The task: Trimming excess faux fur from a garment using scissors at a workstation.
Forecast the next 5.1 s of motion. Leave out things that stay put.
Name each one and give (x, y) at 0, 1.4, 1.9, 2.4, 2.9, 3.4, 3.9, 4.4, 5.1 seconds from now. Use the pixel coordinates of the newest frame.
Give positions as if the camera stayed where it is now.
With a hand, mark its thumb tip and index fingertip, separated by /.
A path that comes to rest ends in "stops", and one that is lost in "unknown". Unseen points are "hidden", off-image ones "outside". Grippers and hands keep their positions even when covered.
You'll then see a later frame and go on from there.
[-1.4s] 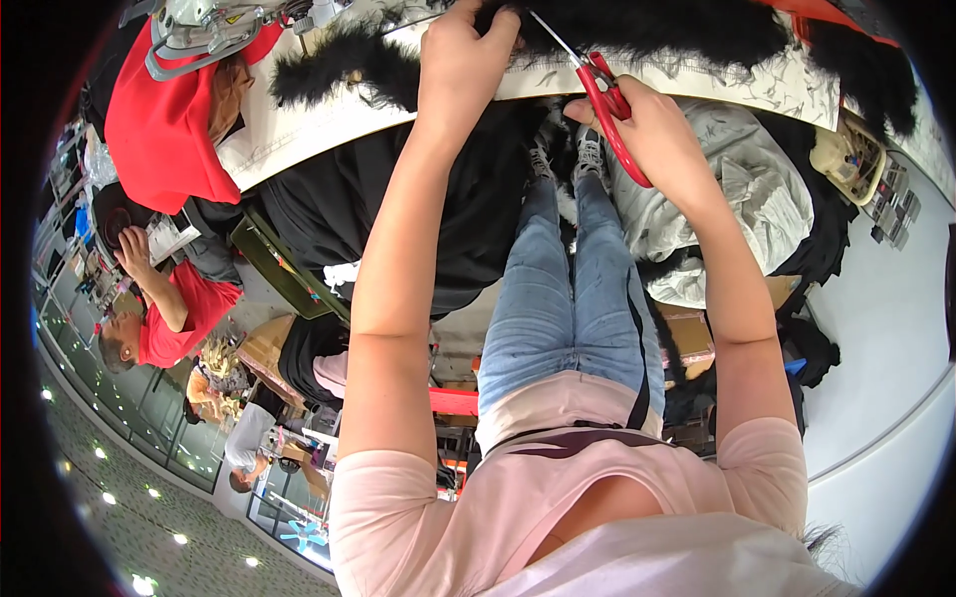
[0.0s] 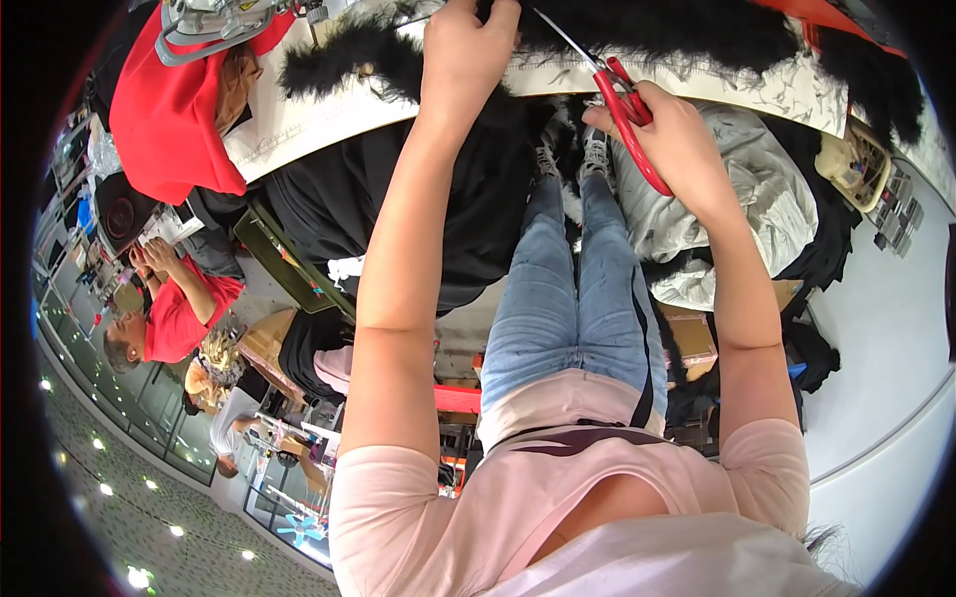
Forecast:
red-handled scissors: (609, 90) (652, 56) (659, 99) (767, 135) (776, 138) (760, 106) (765, 91) (760, 86) (848, 128)
long black faux fur strip: (500, 24) (493, 29) (581, 119) (671, 113) (679, 136) (611, 100) (592, 79) (582, 77) (553, 4)
left hand: outside (506, 19)/(501, 16) (570, 119)/(568, 87) (661, 90)/(663, 75) (682, 148)/(674, 136) (491, 123)/(488, 115) (476, 102)/(468, 93) (466, 97)/(462, 91) outside
right hand: (597, 117)/(641, 120) (632, 51)/(638, 101) (601, 127)/(619, 116) (709, 128)/(731, 139) (715, 133)/(739, 150) (723, 100)/(735, 104) (730, 92)/(741, 93) (730, 93)/(739, 87) (804, 90)/(797, 88)

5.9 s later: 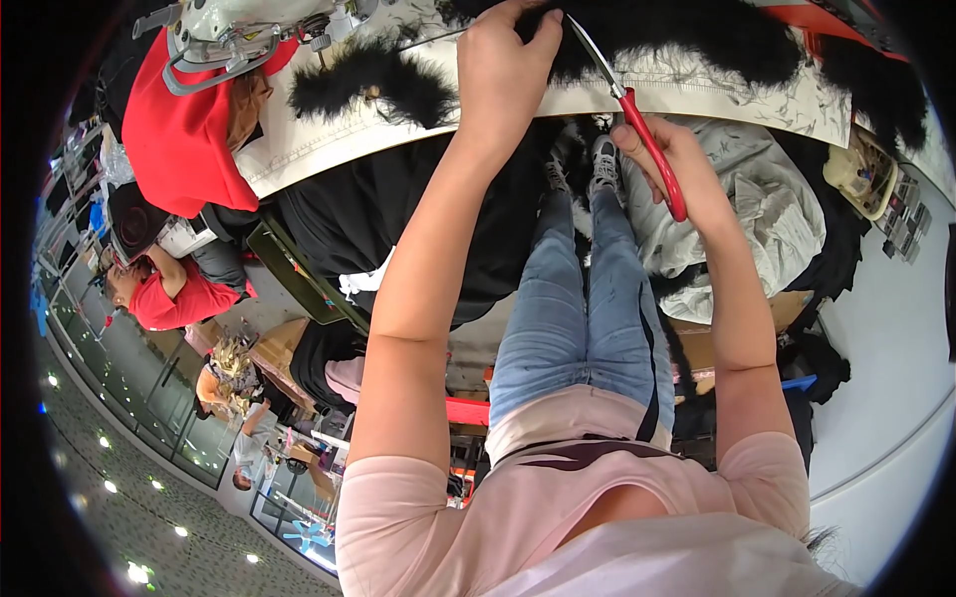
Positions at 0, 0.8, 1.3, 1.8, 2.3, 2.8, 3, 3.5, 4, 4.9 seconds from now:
red-handled scissors: (629, 107) (629, 82) (646, 99) (772, 133) (743, 101) (758, 99) (757, 98) (837, 141) (646, 107) (632, 93)
long black faux fur strip: (544, 30) (546, 37) (572, 129) (622, 117) (606, 103) (584, 101) (584, 96) (611, 60) (556, 25) (551, 55)
left hand: (561, 15)/(542, 10) (554, 25)/(540, 29) (566, 135)/(571, 93) (515, 130)/(510, 122) (488, 128)/(483, 118) (471, 119)/(468, 110) (469, 116)/(466, 109) (493, 81)/(481, 73) (572, 11)/(552, 4) (565, 11)/(552, 11)
right hand: (607, 129)/(623, 148) (606, 103)/(635, 137) (596, 131)/(613, 120) (724, 125)/(739, 130) (721, 110)/(734, 105) (728, 102)/(741, 102) (726, 101)/(740, 102) (794, 105)/(804, 121) (629, 128)/(638, 143) (611, 122)/(643, 130)

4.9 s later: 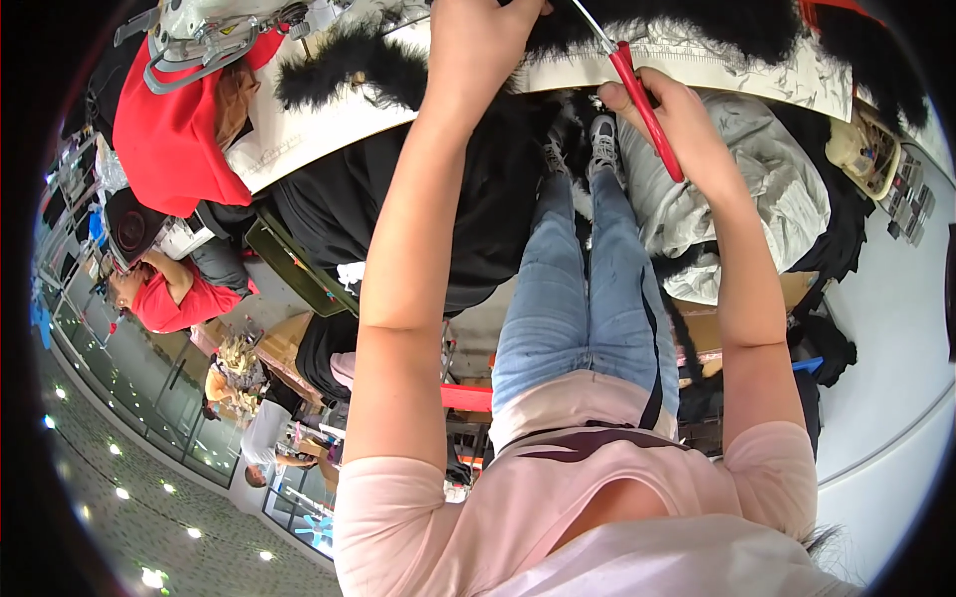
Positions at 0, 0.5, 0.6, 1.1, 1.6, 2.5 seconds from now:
red-handled scissors: (623, 66) (629, 65) (631, 66) (621, 52) (650, 118) (712, 227)
long black faux fur strip: (535, 30) (519, 25) (519, 21) (506, 30) (525, 12) outside
left hand: outside outside/(533, 3) outside (538, 7)/(530, 1) (499, 23)/outside (564, 27)/outside
right hand: (602, 95)/(636, 104) (615, 97)/(646, 100) (615, 97)/(648, 101) (597, 72)/(633, 109) (620, 144)/(639, 150) (692, 227)/(696, 239)

